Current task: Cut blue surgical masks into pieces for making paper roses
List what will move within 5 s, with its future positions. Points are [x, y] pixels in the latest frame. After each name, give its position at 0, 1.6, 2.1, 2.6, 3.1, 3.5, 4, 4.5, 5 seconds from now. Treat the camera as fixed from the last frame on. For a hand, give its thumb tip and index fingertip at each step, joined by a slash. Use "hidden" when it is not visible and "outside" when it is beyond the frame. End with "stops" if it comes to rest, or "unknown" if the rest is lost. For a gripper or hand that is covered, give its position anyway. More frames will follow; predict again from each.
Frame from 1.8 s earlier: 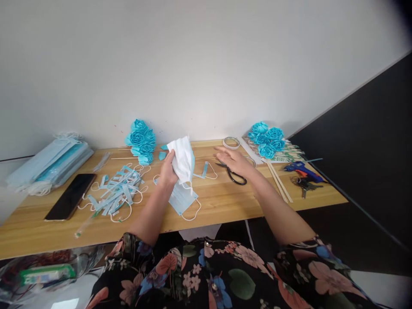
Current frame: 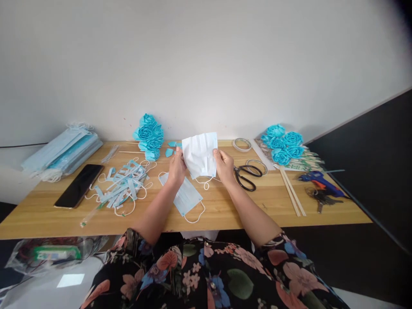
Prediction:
partly cut blue surgical mask: [200, 154] [202, 149] [206, 157] [204, 154] [199, 152] [193, 145] [197, 151] [200, 160] [198, 160]
left hand: [180, 146]/[190, 151] [200, 157]/[194, 165] [196, 159]/[193, 164] [195, 152]/[194, 155] [191, 151]/[191, 153] [193, 151]/[195, 155] [185, 148]/[185, 148] [189, 150]/[188, 152] [181, 148]/[182, 155]
right hand: [214, 149]/[221, 162] [215, 150]/[220, 162] [218, 149]/[221, 163] [216, 149]/[222, 163] [207, 155]/[208, 161] [209, 154]/[209, 154] [215, 150]/[216, 157] [219, 148]/[222, 158] [217, 149]/[223, 159]

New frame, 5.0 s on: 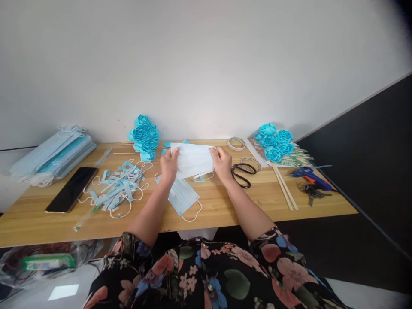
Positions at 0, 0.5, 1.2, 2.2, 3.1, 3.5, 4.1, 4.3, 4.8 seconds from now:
partly cut blue surgical mask: [194, 160] [197, 156] [192, 153] [208, 151] stops
left hand: [177, 148]/[177, 155] [178, 146]/[183, 153] [175, 148]/[177, 150] [173, 144]/[181, 142] [172, 240]/[173, 229] [178, 238]/[181, 227] [182, 235]/[186, 226] [182, 235]/[186, 227] [176, 236]/[180, 228]
right hand: [212, 148]/[218, 158] [219, 145]/[222, 157] [215, 146]/[214, 155] [209, 154]/[209, 151] [211, 149]/[209, 149] unknown

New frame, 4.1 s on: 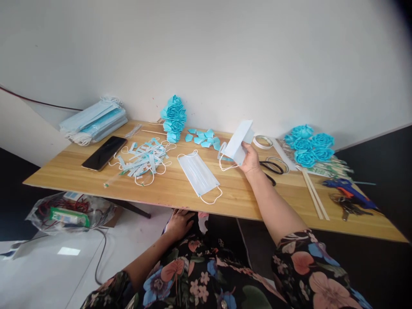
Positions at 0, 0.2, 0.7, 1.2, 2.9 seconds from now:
partly cut blue surgical mask: [238, 142] [239, 142] [238, 141] [237, 141] [230, 143]
left hand: [192, 221]/[196, 214] [191, 221]/[196, 214] [185, 220]/[189, 215] [185, 219]/[190, 214] [208, 219]/[210, 214]
right hand: [241, 141]/[239, 140] [241, 141]/[239, 140] [240, 140]/[238, 140] [239, 140]/[238, 139] [229, 145]/[228, 144]

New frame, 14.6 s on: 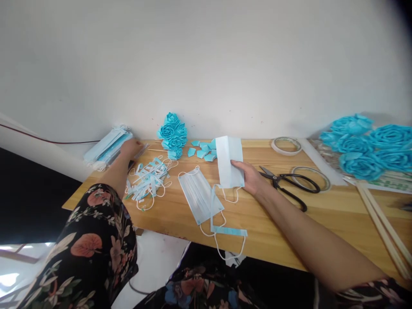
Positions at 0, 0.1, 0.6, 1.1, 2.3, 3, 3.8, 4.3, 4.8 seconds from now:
partly cut blue surgical mask: [229, 161] [229, 161] [229, 162] [229, 162] [224, 146] [207, 146] [210, 156] [219, 150] [226, 161]
right hand: [229, 162]/[225, 162] [229, 162]/[225, 162] [228, 162]/[224, 163] [230, 160]/[228, 164] [234, 160]/[232, 156] [238, 159]/[230, 159] [234, 160]/[227, 158] [238, 157]/[239, 158] [247, 151]/[242, 159]

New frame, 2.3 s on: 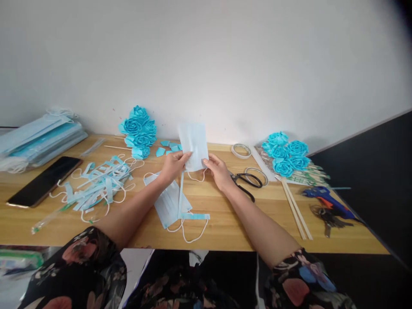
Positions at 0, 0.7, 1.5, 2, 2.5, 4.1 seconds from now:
partly cut blue surgical mask: [194, 146] [178, 144] [180, 155] [190, 150] [195, 161] [203, 158]
left hand: [194, 153]/[187, 164] [196, 154]/[189, 163] [196, 155]/[189, 168] [169, 137]/[177, 139] [188, 147]/[186, 153] [198, 165]/[193, 172]
right hand: [203, 160]/[201, 157] [206, 158]/[199, 159] [202, 160]/[196, 158] [206, 157]/[207, 158] [214, 152]/[209, 159] [218, 151]/[215, 159]

